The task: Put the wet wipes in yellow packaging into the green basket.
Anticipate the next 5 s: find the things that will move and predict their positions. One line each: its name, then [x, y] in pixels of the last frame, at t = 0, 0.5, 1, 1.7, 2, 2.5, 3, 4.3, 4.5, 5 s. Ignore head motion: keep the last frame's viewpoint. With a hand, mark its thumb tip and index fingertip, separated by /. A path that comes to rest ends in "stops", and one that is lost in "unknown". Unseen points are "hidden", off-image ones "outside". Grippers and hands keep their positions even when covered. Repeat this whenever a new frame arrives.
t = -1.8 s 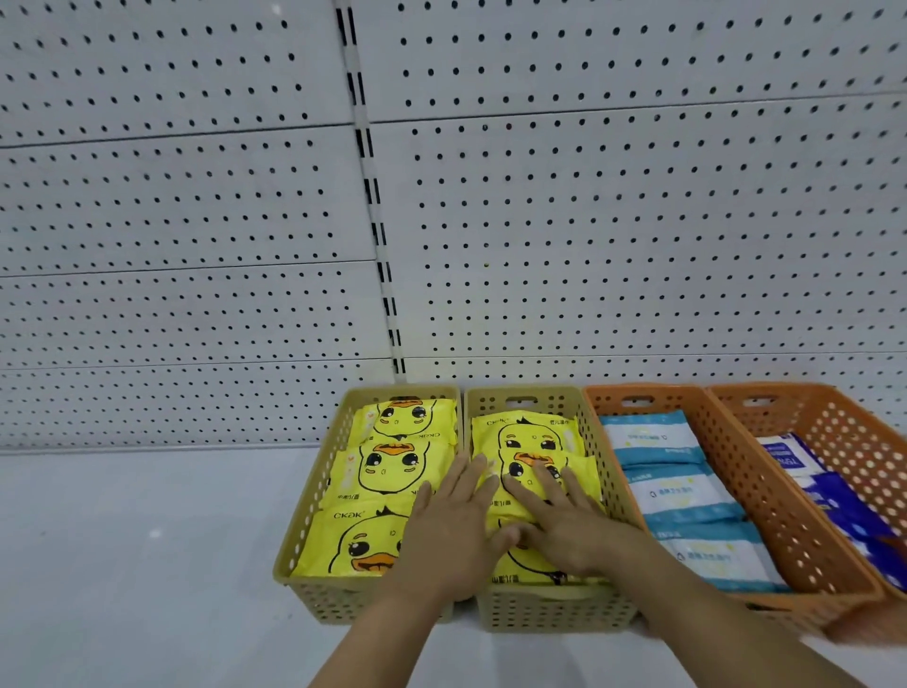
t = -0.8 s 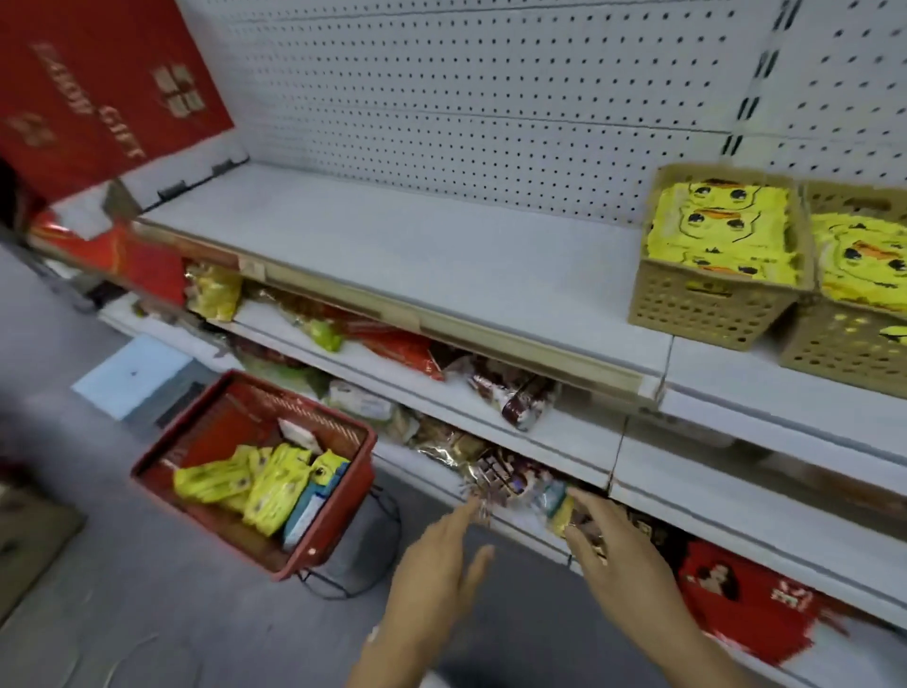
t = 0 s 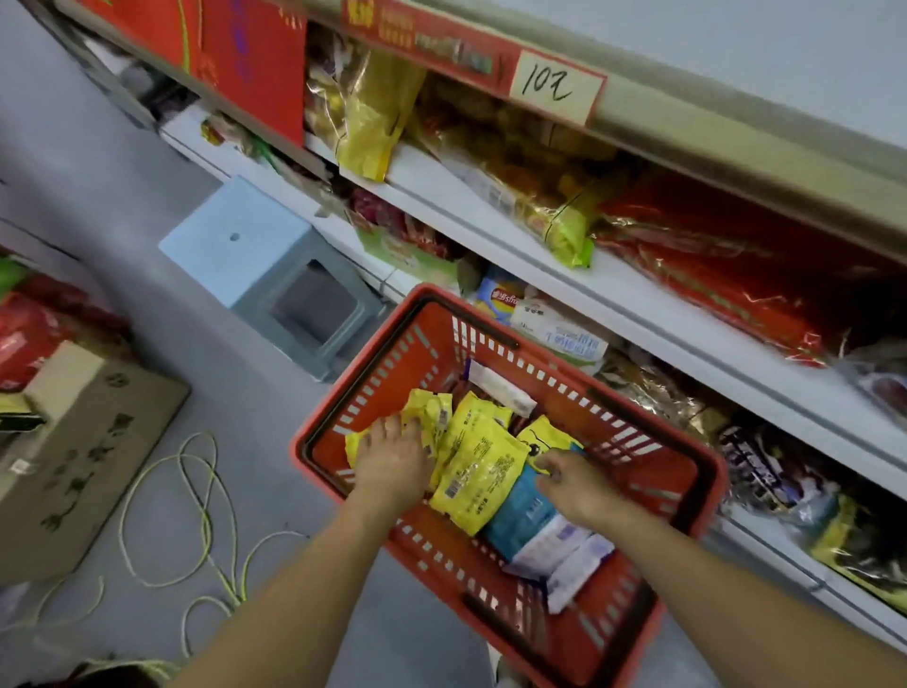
yellow duck wet wipes pack: [479, 474] [479, 476] [609, 514] hidden hidden hidden hidden hidden hidden hidden
yellow duck wet wipes pack: [371, 445] [415, 492] [582, 563] hidden hidden hidden hidden hidden hidden hidden
left hand: [433, 451]/[411, 411] [427, 463]/[401, 427] [589, 461]/[562, 466] unknown
right hand: [538, 477]/[533, 473] [498, 468]/[514, 474] [632, 534]/[651, 537] unknown

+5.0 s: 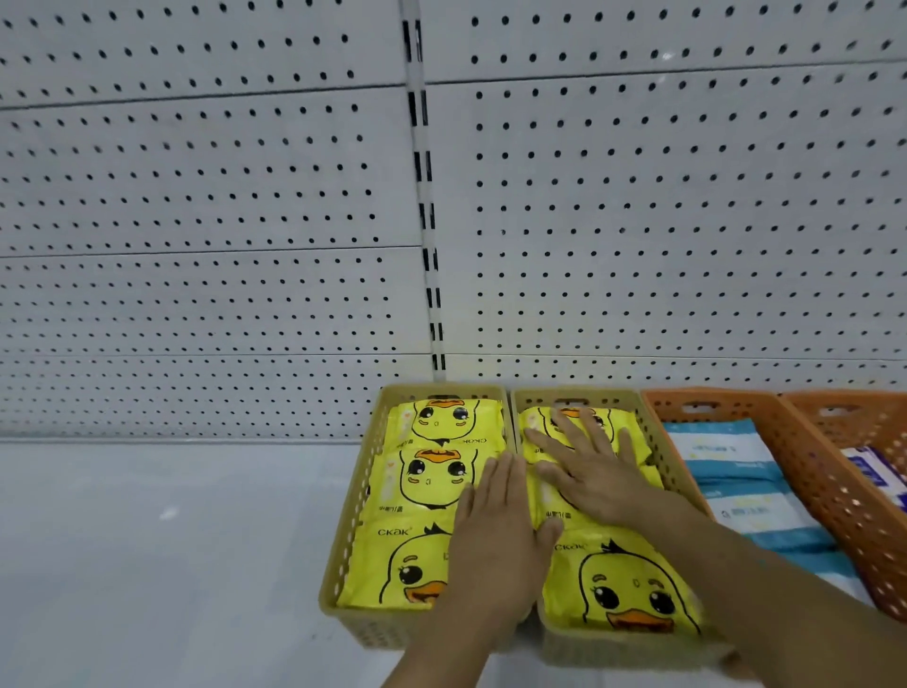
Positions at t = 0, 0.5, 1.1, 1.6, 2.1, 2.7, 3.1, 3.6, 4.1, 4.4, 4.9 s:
yellow duck wet wipes pack: hidden hidden outside outside outside outside outside outside outside outside [636, 484]
yellow duck wet wipes pack: hidden hidden outside outside outside outside outside outside outside outside [443, 606]
left hand: [567, 522]/[515, 441] [560, 653]/[517, 573] outside outside outside outside outside outside outside outside [430, 569]/[434, 553]
right hand: [539, 465]/[528, 429] [569, 596]/[577, 541] outside outside outside outside outside outside outside outside [675, 459]/[716, 448]

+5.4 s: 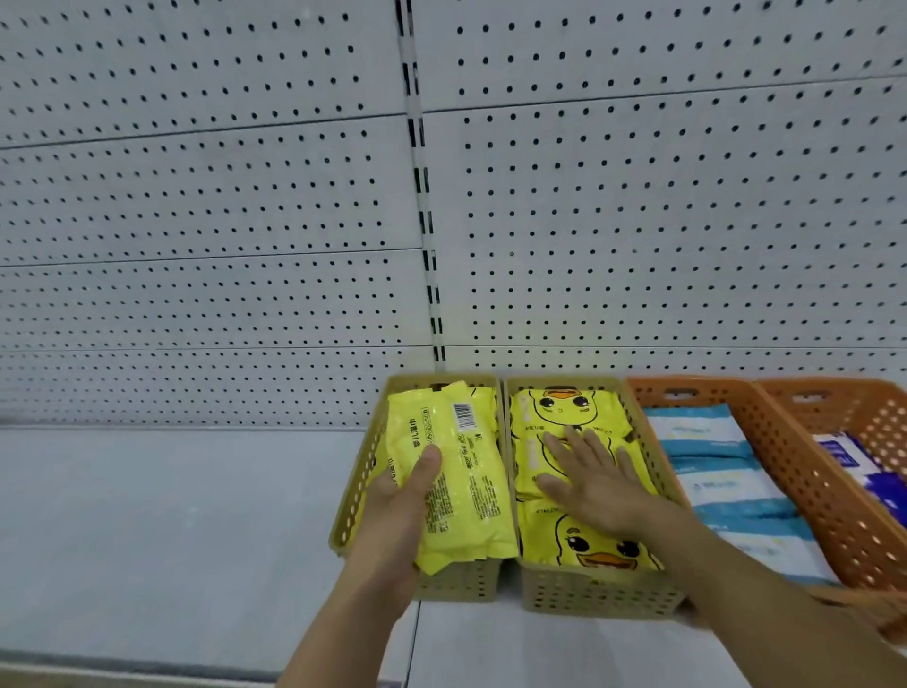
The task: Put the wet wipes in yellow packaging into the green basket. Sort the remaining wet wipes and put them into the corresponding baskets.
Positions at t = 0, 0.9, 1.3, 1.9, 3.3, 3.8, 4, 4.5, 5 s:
yellow duck wet wipes pack: [453, 475] [604, 458] [599, 511] [573, 517] stops
left hand: [437, 446]/[444, 440] [528, 411]/[518, 470] [613, 545]/[583, 490] [589, 582]/[556, 485] outside outside outside outside outside
right hand: [539, 477]/[546, 432] [657, 400]/[650, 468] [622, 473]/[631, 484] [562, 531]/[564, 484] outside outside outside outside outside

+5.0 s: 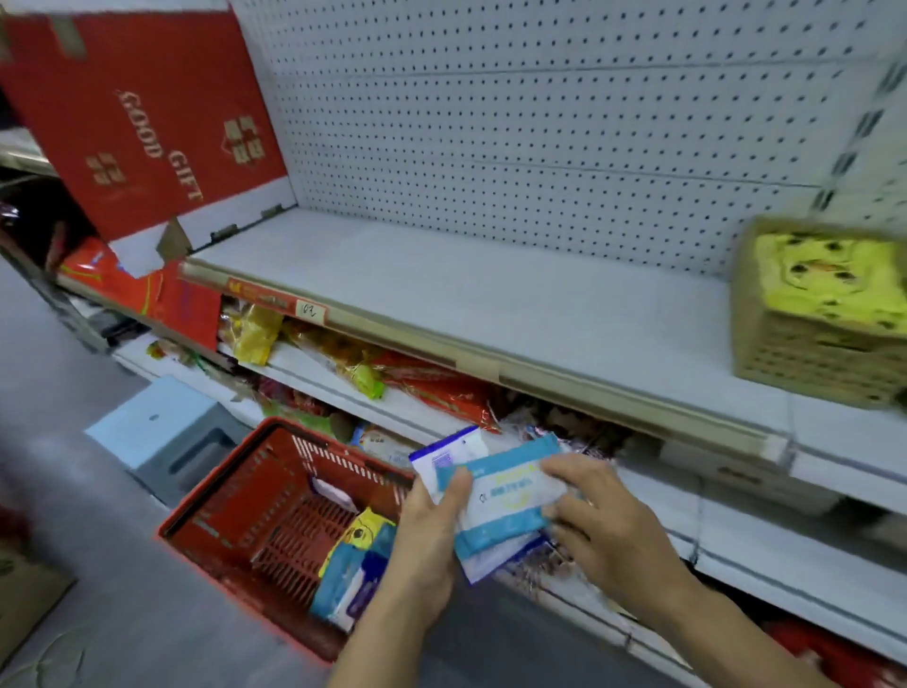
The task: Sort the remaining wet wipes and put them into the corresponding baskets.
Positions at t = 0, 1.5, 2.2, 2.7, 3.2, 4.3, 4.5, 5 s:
teal wet wipes pack: [507, 492] outside outside stops
blue and white alcohol wipes pack: [456, 465] outside outside outside outside hidden hidden hidden
left hand: [474, 474]/[476, 468] outside outside outside outside outside outside/[671, 603] [343, 630]/[340, 613]
right hand: [540, 527]/[550, 516] outside outside outside outside outside [826, 655]/[802, 607] [426, 547]/[416, 536]

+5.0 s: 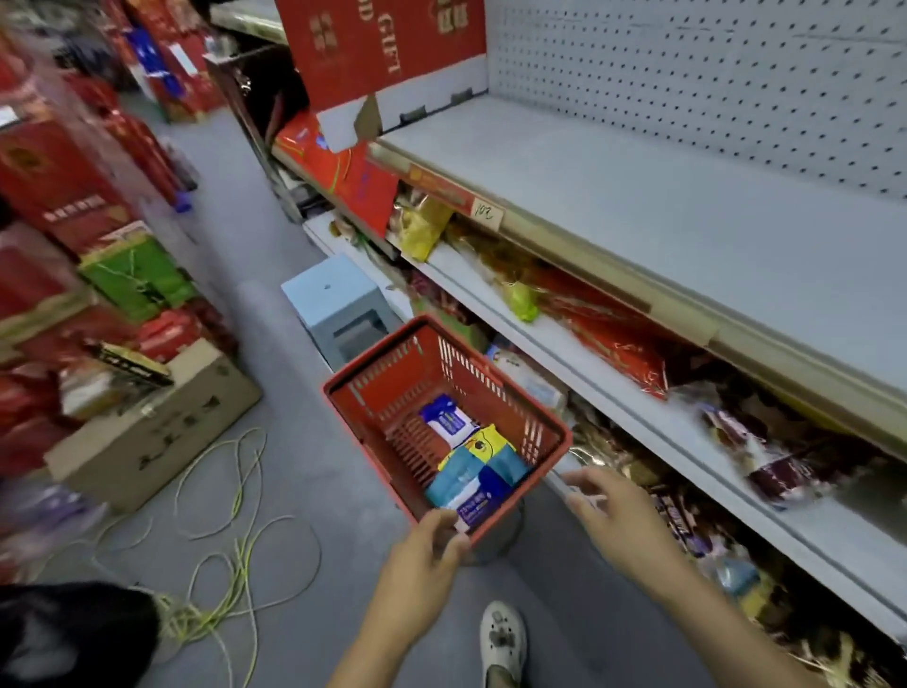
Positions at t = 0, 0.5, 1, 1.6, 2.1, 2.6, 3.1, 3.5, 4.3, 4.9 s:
teal wet wipes pack: [455, 479] [455, 479] [468, 466] [425, 452] [565, 577] hidden hidden hidden hidden hidden
blue and white alcohol wipes pack: [479, 501] [479, 501] [469, 502] [495, 437] [660, 552] hidden hidden hidden hidden hidden
left hand: [467, 543]/[467, 525] [446, 447]/[443, 444] [474, 477]/[452, 477] [434, 441]/[436, 434] [599, 486]/[603, 487] unknown
right hand: [566, 500]/[556, 484] [491, 466]/[489, 457] [490, 486]/[488, 476] [514, 431]/[508, 434] [753, 579]/[732, 569] unknown

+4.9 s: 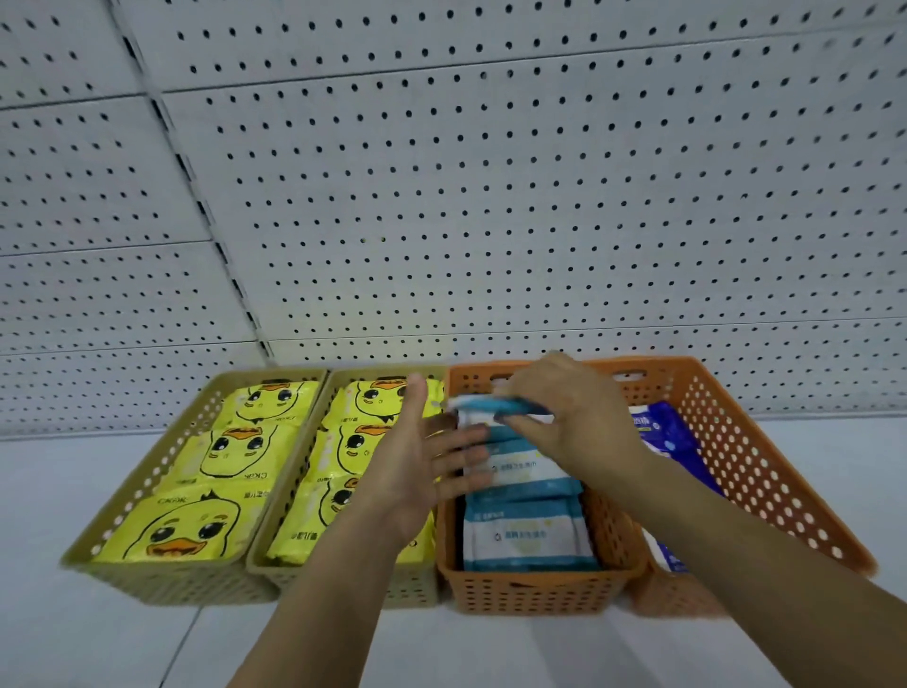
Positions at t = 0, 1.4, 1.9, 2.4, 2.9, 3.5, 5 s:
teal wet wipes pack: [499, 407] [497, 428] stops
left hand: [432, 377]/[470, 413] outside/[374, 609] outside outside outside outside outside
right hand: [499, 412]/[495, 396] [442, 681]/[457, 607] outside outside outside outside outside

